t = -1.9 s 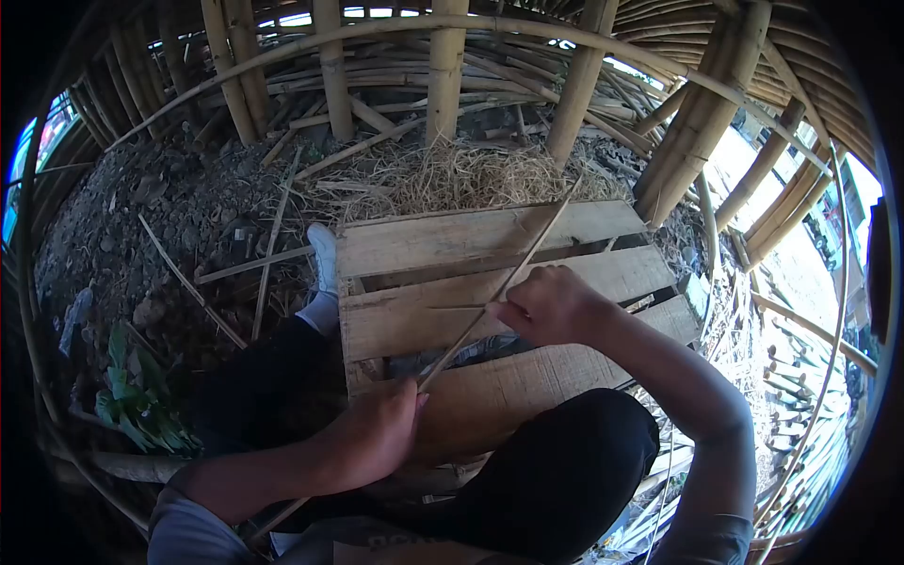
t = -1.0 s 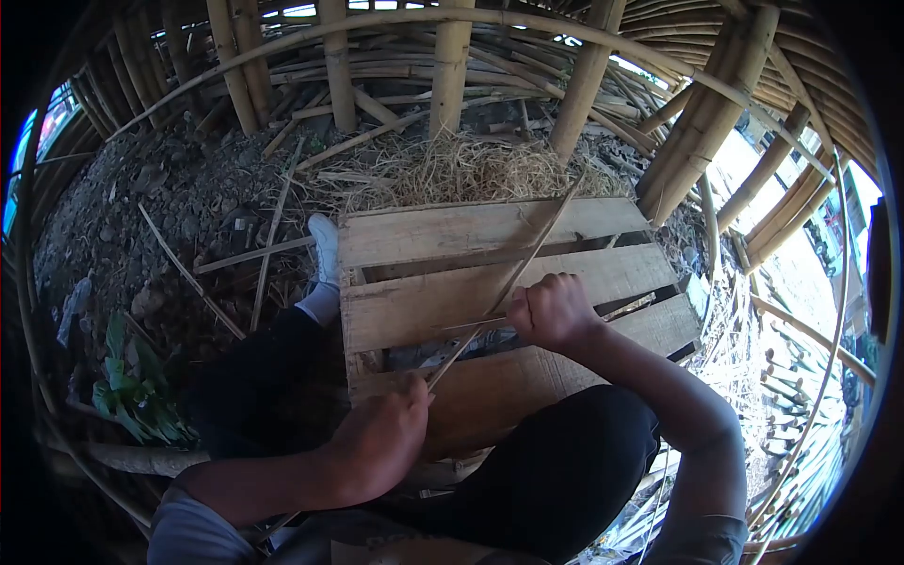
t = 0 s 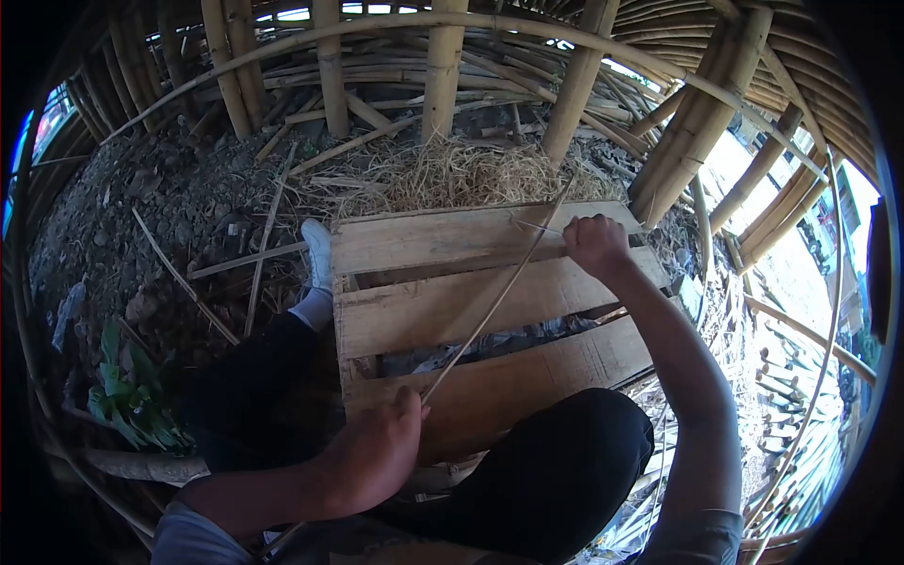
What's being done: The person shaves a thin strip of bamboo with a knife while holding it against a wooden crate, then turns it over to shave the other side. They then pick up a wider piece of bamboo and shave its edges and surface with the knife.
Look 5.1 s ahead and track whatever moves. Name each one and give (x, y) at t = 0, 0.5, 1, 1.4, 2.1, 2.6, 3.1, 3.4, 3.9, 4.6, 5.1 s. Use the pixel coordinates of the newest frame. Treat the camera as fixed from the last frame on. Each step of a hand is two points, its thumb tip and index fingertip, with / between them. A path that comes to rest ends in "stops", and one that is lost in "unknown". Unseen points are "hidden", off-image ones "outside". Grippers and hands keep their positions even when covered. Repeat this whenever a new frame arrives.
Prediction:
long bamboo strip: (455, 360) (455, 358) (409, 321) (458, 370) (472, 369) (486, 366) (479, 372) (478, 376) (482, 384) (481, 360) (486, 373)
pink-handled knife: (559, 232) (585, 215) (582, 221) (548, 295) (540, 318) (582, 306) (539, 334) (546, 328) (602, 273) (637, 246) (628, 226)
left hand: (426, 419)/(407, 418) (418, 422)/(398, 422) (386, 337)/(392, 362) (420, 401)/(423, 415) (440, 387)/(424, 423) (448, 394)/(427, 424) (445, 387)/(433, 429) (445, 386)/(435, 429) (448, 398)/(435, 439) (434, 394)/(420, 432) (424, 419)/(409, 450)
right hand: (570, 223)/(581, 241) (586, 209)/(597, 227) (576, 226)/(591, 239) (552, 310)/(567, 271) (563, 306)/(574, 325) (592, 299)/(604, 312) (563, 318)/(572, 331) (569, 314)/(576, 328) (613, 273)/(621, 285) (634, 245)/(644, 267) (620, 238)/(626, 232)

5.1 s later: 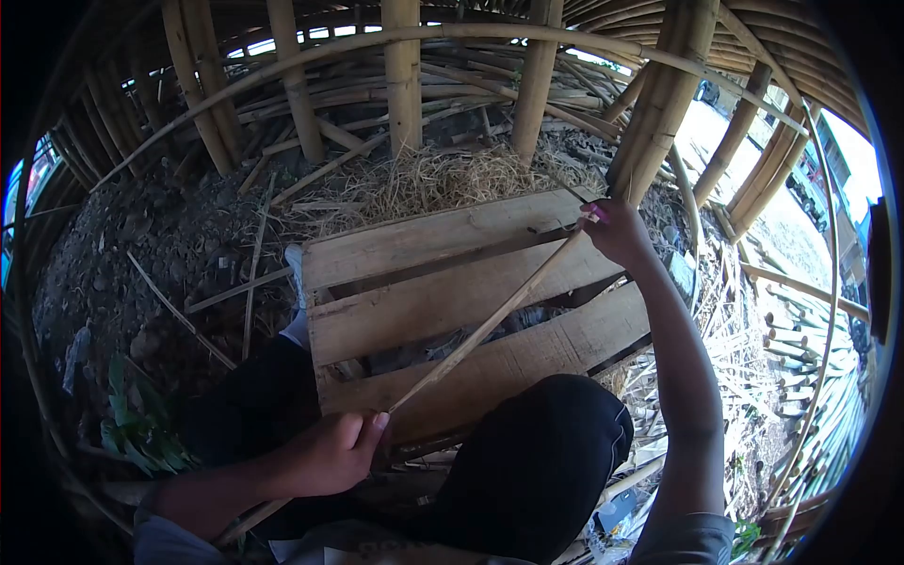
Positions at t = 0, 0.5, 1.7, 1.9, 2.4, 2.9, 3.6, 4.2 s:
long bamboo strip: (444, 367) (443, 375) (367, 288) (373, 288) (341, 270) (300, 261) (306, 285) (306, 291)
pink-handled knife: (588, 208) (623, 176) (523, 122) (518, 126) (542, 145) (519, 134) (484, 210) (435, 249)
left hand: (385, 414)/(379, 447) (367, 446)/(366, 471) (279, 393)/(296, 440) (284, 396)/(302, 446) (260, 387)/(287, 443) (239, 369)/(268, 418) (254, 369)/(280, 419) (253, 375)/(281, 422)
right hand: (580, 221)/(588, 214) (596, 194)/(598, 199) (495, 137)/(489, 141) (492, 141)/(486, 147) (507, 158)/(514, 167) (500, 144)/(506, 163) (497, 210)/(502, 207) (448, 257)/(454, 251)

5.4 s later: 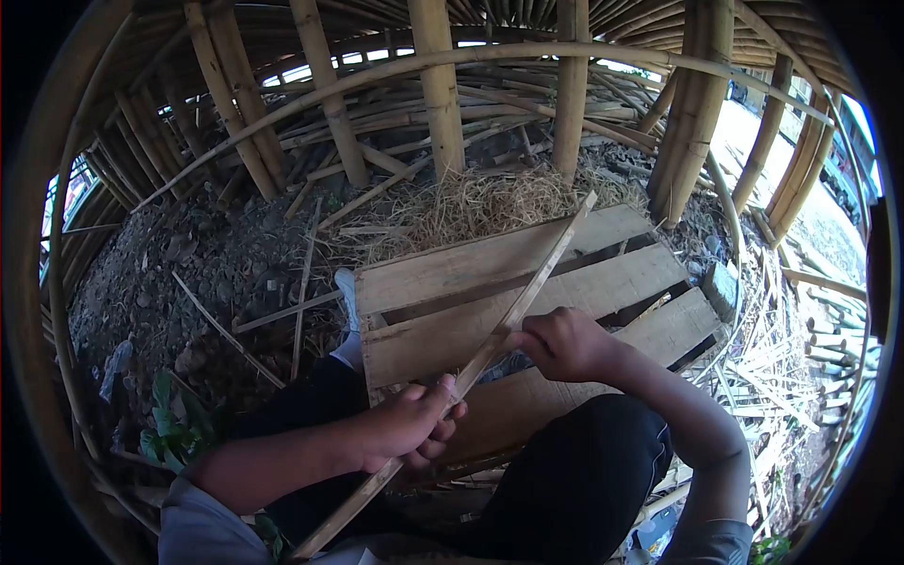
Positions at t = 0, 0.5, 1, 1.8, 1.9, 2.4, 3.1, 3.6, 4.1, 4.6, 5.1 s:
long bamboo strip: (469, 373) (482, 380) (482, 381) (485, 383) (487, 384) (475, 387) (468, 394) (468, 403) (477, 402) (484, 403) (457, 382)
pink-handled knife: (508, 336) (512, 344) (511, 333) (531, 323) (542, 309) (532, 322) (578, 248) (596, 233) (609, 232) (591, 215) (585, 206)
left hand: (453, 378)/(460, 418) (467, 384)/(471, 423) (466, 386)/(474, 423) (479, 384)/(485, 419) (479, 380)/(485, 416) (466, 391)/(471, 426) (434, 426)/(441, 460) (420, 456)/(421, 489) (429, 460)/(425, 496) (437, 462)/(431, 495) (417, 426)/(416, 448)
right hand: (518, 343)/(536, 347) (524, 340)/(536, 337) (527, 321)/(546, 322) (547, 312)/(555, 323) (561, 290)/(567, 300) (549, 305)/(563, 314) (584, 235)/(597, 249) (598, 230)/(612, 241) (608, 224)/(624, 240) (588, 232)/(610, 234) (582, 209)/(597, 220)

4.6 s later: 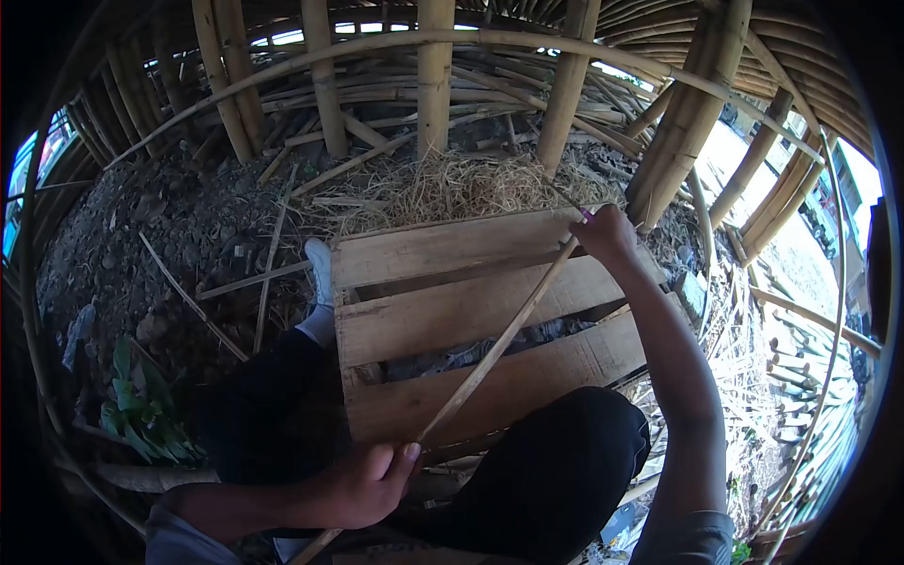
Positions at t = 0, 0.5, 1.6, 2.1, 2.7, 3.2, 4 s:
long bamboo strip: (466, 388) (440, 365) (447, 347) (443, 353) (439, 349) (434, 350) (381, 314)
pink-handled knife: (579, 209) (577, 200) (496, 301) (495, 300) (526, 260) (480, 303) (563, 191)
left hand: (416, 448)/(409, 483) (397, 410)/(394, 433) (453, 336)/(445, 372) (440, 353)/(437, 386) (438, 345)/(441, 377) (423, 358)/(426, 393) (374, 322)/(371, 342)
right hand: (574, 226)/(595, 230) (574, 202)/(587, 215) (506, 309)/(525, 308) (507, 311)/(524, 306) (525, 273)/(543, 272) (494, 304)/(521, 308) (575, 186)/(596, 242)

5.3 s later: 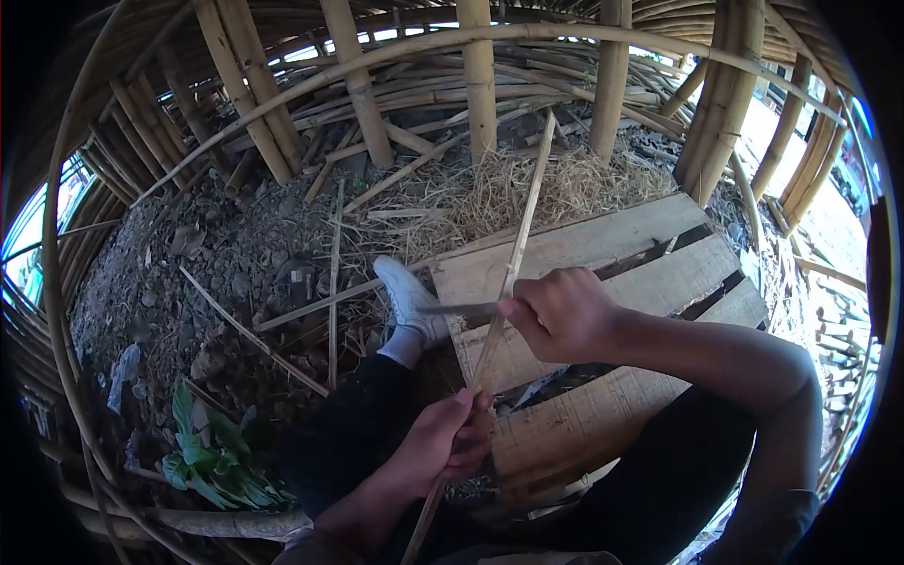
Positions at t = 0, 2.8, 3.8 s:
long bamboo strip: (493, 336) hidden (619, 373)
pink-handled knife: (490, 308) hidden (683, 274)

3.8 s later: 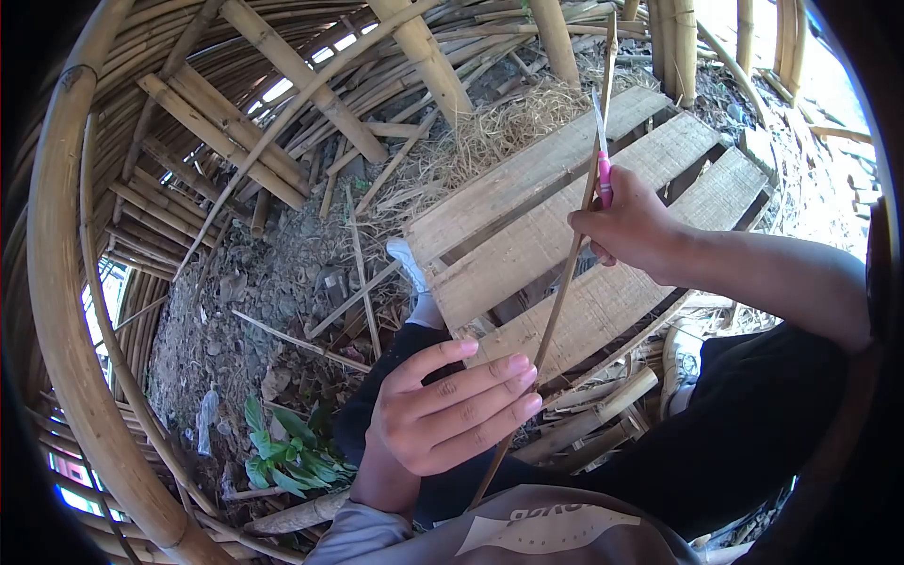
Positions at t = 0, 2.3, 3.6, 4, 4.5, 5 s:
long bamboo strip: (568, 275) (555, 313) (564, 279) (548, 268) (458, 249) (429, 267)
pink-handled knife: (603, 158) (602, 161) (607, 131) (581, 147) (486, 123) (432, 266)
left hand: (513, 408)/(534, 394) outside (414, 342)/(401, 334) (320, 307)/(350, 313) (455, 345)/(484, 334) (409, 338)/(450, 340)
right hand: (580, 218)/(595, 207) (574, 226)/(588, 214) (581, 198)/(593, 185) (556, 203)/(571, 195) (471, 154)/(496, 166) (443, 266)/(469, 257)

